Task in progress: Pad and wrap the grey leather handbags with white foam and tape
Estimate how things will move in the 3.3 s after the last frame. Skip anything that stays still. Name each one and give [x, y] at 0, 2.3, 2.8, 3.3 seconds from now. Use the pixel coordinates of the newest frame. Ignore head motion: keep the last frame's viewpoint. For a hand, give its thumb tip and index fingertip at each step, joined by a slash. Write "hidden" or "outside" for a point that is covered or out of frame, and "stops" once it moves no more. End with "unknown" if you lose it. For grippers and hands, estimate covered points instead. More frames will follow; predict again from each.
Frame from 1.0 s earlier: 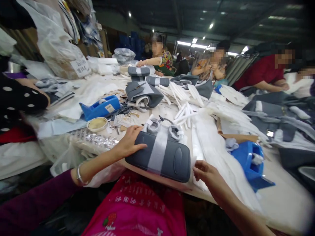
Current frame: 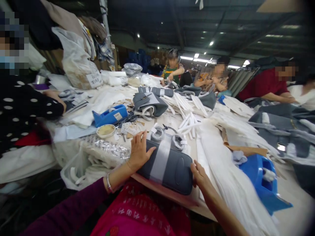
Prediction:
grey leather handbag with white foam band: [162, 164] [161, 88] [161, 80] [162, 78]
left hand: [156, 148]/[150, 134] [156, 82]/[154, 84] [154, 80]/[150, 79] [159, 108]/[157, 111]
right hand: [192, 164]/[193, 161] [167, 82]/[167, 86] [168, 83]/[169, 85] [166, 101]/[164, 108]

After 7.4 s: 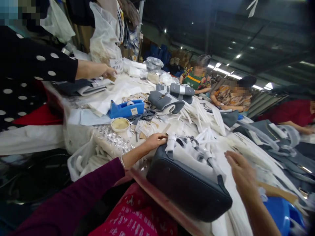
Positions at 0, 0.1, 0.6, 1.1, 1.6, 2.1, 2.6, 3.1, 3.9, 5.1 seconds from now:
grey leather handbag with wrapped straps: [188, 180] [188, 178] [185, 179] [185, 178] [189, 180] [183, 178] [180, 178] [178, 179] [176, 177] [186, 180]
left hand: [167, 142]/[169, 138] [169, 142]/[172, 137] [174, 140]/[174, 138] unknown
right hand: [226, 154]/[223, 151] [215, 157]/[210, 150] [213, 161]/[207, 156] [204, 156]/[202, 155] [216, 150]/[214, 147] [179, 177]/[177, 156] [174, 175]/[174, 164] [175, 175]/[175, 161] [165, 168]/[167, 163] [178, 159]/[174, 157]

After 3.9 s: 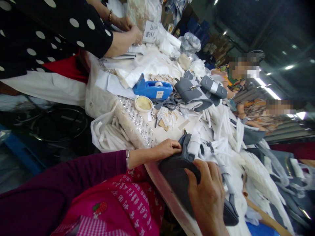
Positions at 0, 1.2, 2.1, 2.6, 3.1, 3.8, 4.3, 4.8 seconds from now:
grey leather handbag with wrapped straps: [197, 180] [206, 187] [201, 180] [201, 179] [201, 184] [194, 181] [188, 178] [189, 178]
left hand: [181, 152]/[181, 155] [192, 160]/[201, 153] [195, 161]/[196, 157] [191, 148]/[192, 148] [182, 144]/[181, 141] [194, 156]/[189, 150] [187, 150]/[182, 148] [183, 150]/[182, 136]
right hand: [189, 168]/[192, 164] [205, 165]/[199, 160] [258, 203]/[256, 191] [220, 210]/[219, 199] [232, 207]/[232, 193] [216, 186]/[214, 186] [210, 179]/[215, 181] [221, 170]/[220, 169]

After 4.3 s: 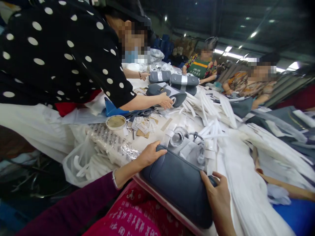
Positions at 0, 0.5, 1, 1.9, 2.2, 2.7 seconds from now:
left hand: [166, 150]/[162, 150] [164, 151]/[160, 138] [172, 149]/[176, 142] [173, 148]/[180, 143] [173, 147]/[180, 143] [192, 146]/[195, 146]
right hand: [202, 171]/[213, 171] [207, 157]/[213, 156] [192, 164]/[188, 164] [181, 121]/[180, 117] [184, 133]/[183, 126] [183, 165]/[179, 159]

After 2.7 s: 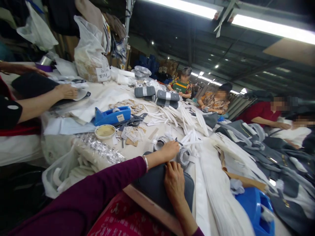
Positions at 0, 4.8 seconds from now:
grey leather handbag with wrapped straps: [165, 184] [167, 177]
left hand: [176, 151]/[178, 151] [167, 136]/[168, 132]

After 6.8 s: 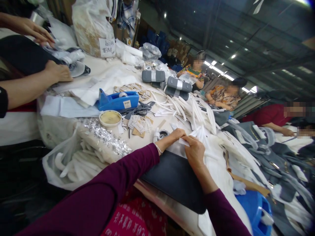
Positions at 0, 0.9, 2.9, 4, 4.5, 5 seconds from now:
thin white foam wrapping strip: [180, 144] [173, 168] [177, 170] [176, 172] stops
right hand: [188, 146]/[181, 139] [174, 178]/[167, 171] [231, 157]/[229, 155] [205, 191]/[200, 187] [200, 186]/[196, 185] [199, 185]/[195, 173]

